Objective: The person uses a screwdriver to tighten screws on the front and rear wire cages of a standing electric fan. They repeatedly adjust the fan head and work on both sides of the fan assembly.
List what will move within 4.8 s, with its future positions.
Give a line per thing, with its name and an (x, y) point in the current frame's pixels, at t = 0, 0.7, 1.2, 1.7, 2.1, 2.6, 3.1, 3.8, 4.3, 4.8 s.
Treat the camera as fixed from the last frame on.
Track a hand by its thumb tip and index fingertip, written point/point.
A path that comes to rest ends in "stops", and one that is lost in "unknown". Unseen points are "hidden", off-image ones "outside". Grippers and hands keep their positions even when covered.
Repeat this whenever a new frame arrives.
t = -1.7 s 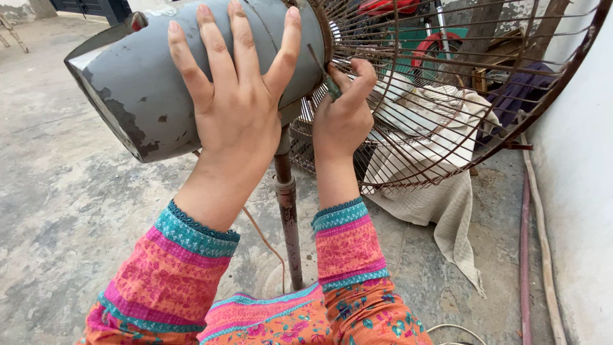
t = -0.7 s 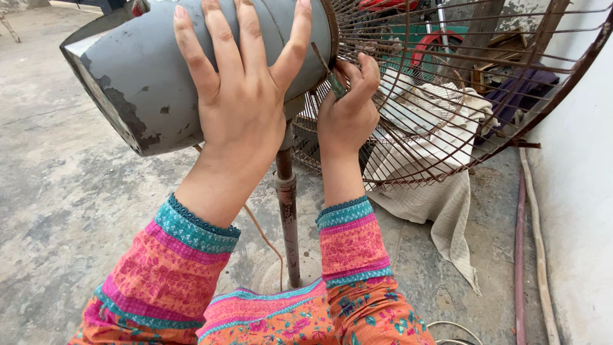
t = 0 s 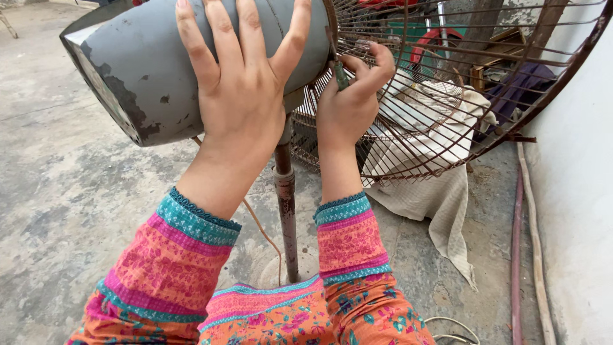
green-handled screwdriver: (338, 67) (340, 95) (342, 93) (344, 98) (356, 99) (366, 101) (355, 81) (354, 77) (357, 85) (359, 84)
grey pedestal fan with rusty wire cage: (314, 48) (309, 53) (309, 56) (312, 58) (312, 53) (318, 43) (314, 38) stops
left hand: (240, 76)/(286, 14) (311, 78)/(328, 36) (320, 61)/(339, 10) (324, 66)/(339, 14) (310, 50)/(330, 17) (302, 42)/(328, 9) (303, 43)/(324, 4) (300, 40)/(322, 10) (299, 40)/(318, 4) (297, 41)/(318, 3)
right hand: (337, 69)/(374, 45) (331, 79)/(365, 73) (327, 81)/(364, 71) (333, 88)/(362, 75) (340, 94)/(362, 87) (365, 116)/(385, 95) (358, 95)/(363, 90) (361, 93)/(361, 84) (357, 92)/(388, 67) (357, 91)/(397, 67)

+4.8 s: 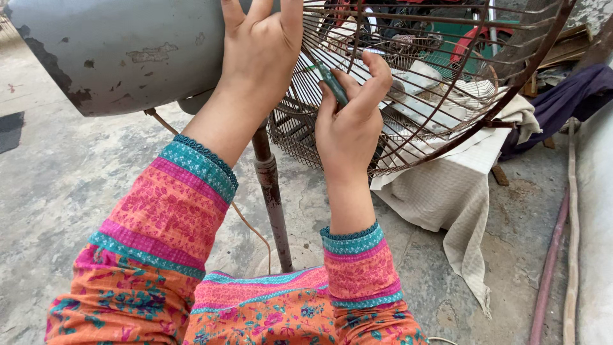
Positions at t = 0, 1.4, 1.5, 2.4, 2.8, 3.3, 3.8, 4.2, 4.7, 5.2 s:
grey pedestal fan with rusty wire cage: (283, 23) (283, 29) (283, 28) (281, 32) (278, 34) (276, 36) stops
left hand: (270, 30)/outside (273, 34)/outside (272, 34)/outside (273, 36)/outside (275, 40)/(295, 5) (273, 41)/(294, 4) (269, 42)/(291, 0) (270, 42)/(286, 4) (271, 43)/(285, 18) (273, 41)/(286, 18)
right hand: (328, 85)/(365, 56) (326, 69)/(363, 49) (325, 73)/(362, 48) (325, 78)/(353, 52) (323, 73)/(352, 52) (318, 78)/(345, 63) (318, 87)/(341, 71) (321, 91)/(341, 76) (321, 90)/(340, 74) (319, 83)/(342, 69)

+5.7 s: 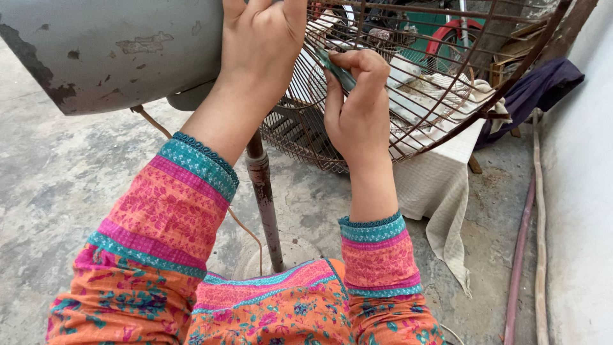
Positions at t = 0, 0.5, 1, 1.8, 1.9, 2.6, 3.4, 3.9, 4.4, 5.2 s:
green-handled screwdriver: (329, 63) (328, 64) (329, 61) (328, 58) (329, 61) (331, 69) (331, 66) (343, 59) (327, 54) (321, 62)
grey pedestal fan with rusty wire cage: (279, 18) (278, 19) (280, 19) (279, 20) (280, 22) (281, 24) (280, 26) (279, 23) (279, 18) (265, 25)
left hand: (274, 17)/outside (277, 19)/outside (281, 20)/outside (283, 21)/outside (284, 21)/outside (285, 24)/(298, 3) (284, 26)/(300, 5) unknown
right hand: (329, 71)/(351, 60) (327, 71)/(351, 57) (322, 63)/(356, 54) (332, 55)/(357, 53) (331, 60)/(359, 54) (330, 74)/(357, 69) (331, 72)/(354, 61) (337, 56)/(363, 52) (328, 61)/(341, 37) (329, 57)/(359, 21)

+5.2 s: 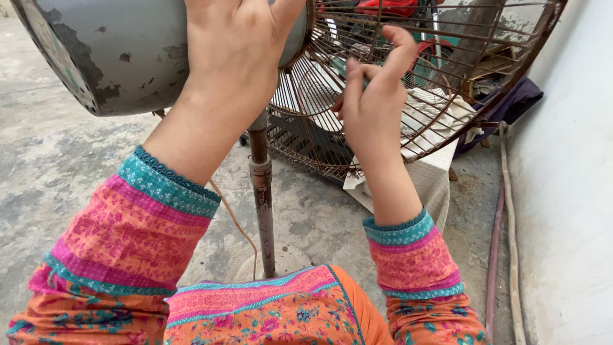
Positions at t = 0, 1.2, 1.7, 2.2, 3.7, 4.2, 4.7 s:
green-handled screwdriver: (343, 68) (348, 73) (348, 75) (347, 75) (343, 81) (339, 86) (348, 82)
grey pedestal fan with rusty wire cage: (296, 32) (298, 36) (297, 38) (296, 41) hidden (289, 50) hidden
left hand: (239, 25)/outside (247, 27)/outside (245, 33)/outside (242, 39)/outside unknown
right hand: (350, 63)/(381, 31) (348, 80)/(374, 64) (347, 82)/(373, 71) (345, 81)/(368, 69) (344, 86)/(364, 79) (336, 90)/(355, 85) (344, 77)/(374, 80)

